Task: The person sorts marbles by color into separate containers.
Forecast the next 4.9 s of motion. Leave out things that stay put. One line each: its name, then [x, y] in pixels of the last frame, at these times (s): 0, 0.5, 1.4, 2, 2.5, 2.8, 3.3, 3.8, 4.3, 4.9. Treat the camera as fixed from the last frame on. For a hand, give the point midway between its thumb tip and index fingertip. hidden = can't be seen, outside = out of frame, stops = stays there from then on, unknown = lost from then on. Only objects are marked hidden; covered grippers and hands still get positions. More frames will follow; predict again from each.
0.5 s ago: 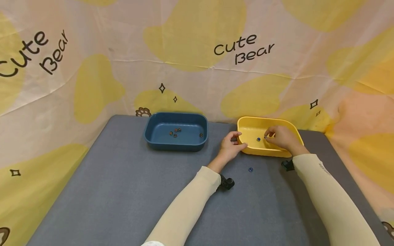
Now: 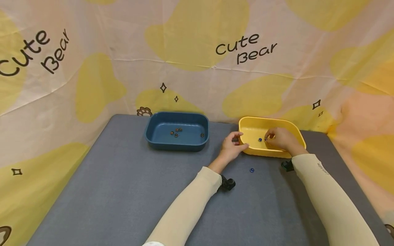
blue glass marble: [252, 170] [252, 170] [252, 170] [252, 170] [252, 170] [252, 170] [253, 169] [254, 169] [260, 157] [265, 142]
right hand: [264, 141] [264, 141] [266, 136] [269, 150] [257, 165] [253, 170] [252, 171] [252, 170] [259, 159] [264, 143]

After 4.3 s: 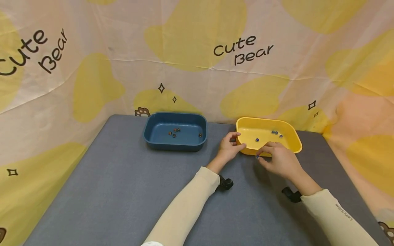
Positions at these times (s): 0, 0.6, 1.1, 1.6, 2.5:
blue glass marble: [257, 157] [262, 142] [264, 138] [262, 140] [262, 142]
right hand: [256, 159] [261, 143] [263, 139] [260, 142] [262, 136]

